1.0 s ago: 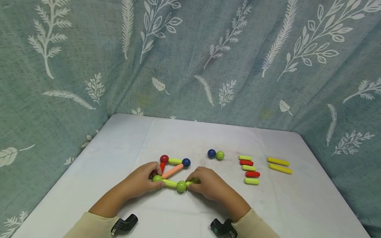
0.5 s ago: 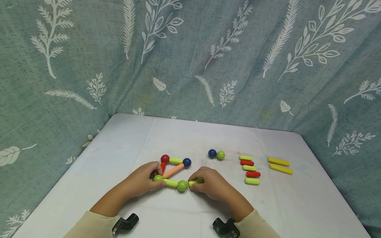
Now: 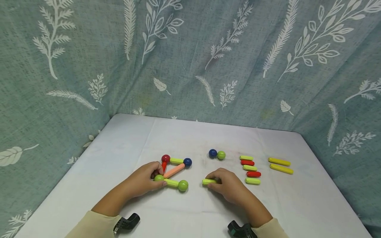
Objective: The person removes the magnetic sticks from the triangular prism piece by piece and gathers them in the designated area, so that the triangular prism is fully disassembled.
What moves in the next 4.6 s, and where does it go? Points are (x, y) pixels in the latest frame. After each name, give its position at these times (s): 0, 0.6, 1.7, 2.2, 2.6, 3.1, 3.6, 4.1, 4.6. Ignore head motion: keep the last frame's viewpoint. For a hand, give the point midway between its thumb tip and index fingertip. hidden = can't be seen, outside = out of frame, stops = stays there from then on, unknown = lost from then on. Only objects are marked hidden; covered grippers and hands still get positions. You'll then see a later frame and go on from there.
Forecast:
short lime magnetic stick: (209, 182) (241, 185) (253, 188) (256, 189) stops
right hand: (199, 183) (231, 186) (242, 184) (214, 188) (193, 185) (172, 185) (171, 183) stops

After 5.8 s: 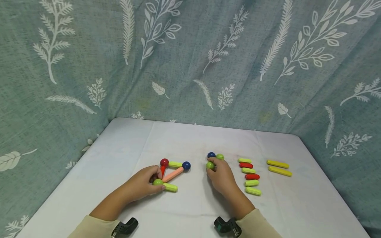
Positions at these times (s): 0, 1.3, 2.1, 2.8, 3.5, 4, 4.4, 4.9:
short lime magnetic stick: (170, 188) (170, 188) (171, 184) (172, 185) (174, 187) (187, 187) (206, 190) (232, 191)
right hand: (200, 163) (181, 177) (169, 186) (167, 184) (169, 186) (181, 186) (200, 190) (227, 191)

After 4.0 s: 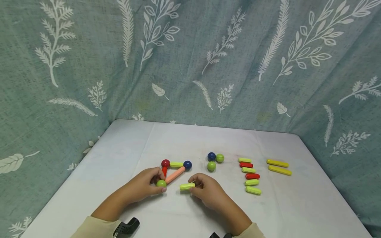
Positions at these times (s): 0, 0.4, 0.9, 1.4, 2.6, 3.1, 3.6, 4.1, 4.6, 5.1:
short lime magnetic stick: (188, 186) (206, 189) (232, 190) (250, 189) (254, 188) stops
long peach magnetic stick: (176, 175) (175, 175) (175, 175) (175, 175) (175, 175) (175, 175) (175, 175) (175, 175) (169, 180) (173, 179)
right hand: (182, 186) (200, 189) (227, 190) (244, 189) (241, 187) (202, 201) (182, 191) (166, 181) (159, 185) (160, 186)

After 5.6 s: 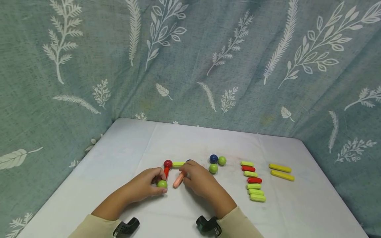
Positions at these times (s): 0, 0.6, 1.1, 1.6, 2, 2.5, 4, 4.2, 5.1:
green magnetic ball: (213, 169) (213, 169) (213, 169) (213, 169) (213, 169) (213, 169) (213, 169) (213, 169) (229, 172)
long peach magnetic stick: (179, 179) (178, 181) (193, 174) (217, 167) (236, 166) (253, 169) hidden (282, 181) (282, 181)
right hand: (173, 175) (174, 180) (188, 173) (212, 168) (229, 167) (246, 168) (254, 172) (237, 171) (218, 171)

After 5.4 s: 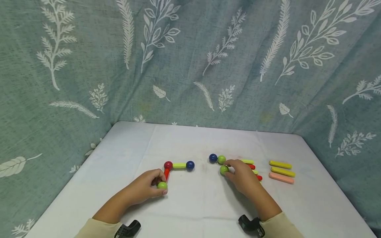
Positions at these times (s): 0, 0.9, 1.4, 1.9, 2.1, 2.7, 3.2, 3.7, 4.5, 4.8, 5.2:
blue magnetic ball: (190, 165) (190, 165) (190, 166) (192, 170) (192, 170) (193, 171) (198, 169) (209, 163) (216, 166) stops
right hand: (216, 169) (181, 178) (183, 166) (179, 170) (179, 170) (179, 171) (186, 167) (198, 163) (205, 165) (203, 167) (208, 168)

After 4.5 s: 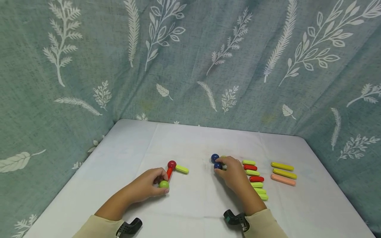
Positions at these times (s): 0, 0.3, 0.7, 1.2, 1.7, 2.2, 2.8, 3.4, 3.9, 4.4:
short lime magnetic stick: (182, 169) (182, 169) (182, 169) (182, 169) (182, 169) (187, 177) (194, 178) (195, 175) (193, 180) (196, 181)
right hand: (207, 165) (206, 166) (210, 168) (216, 169) (210, 164) (184, 177) (188, 181) (187, 174) (187, 179) (189, 180)

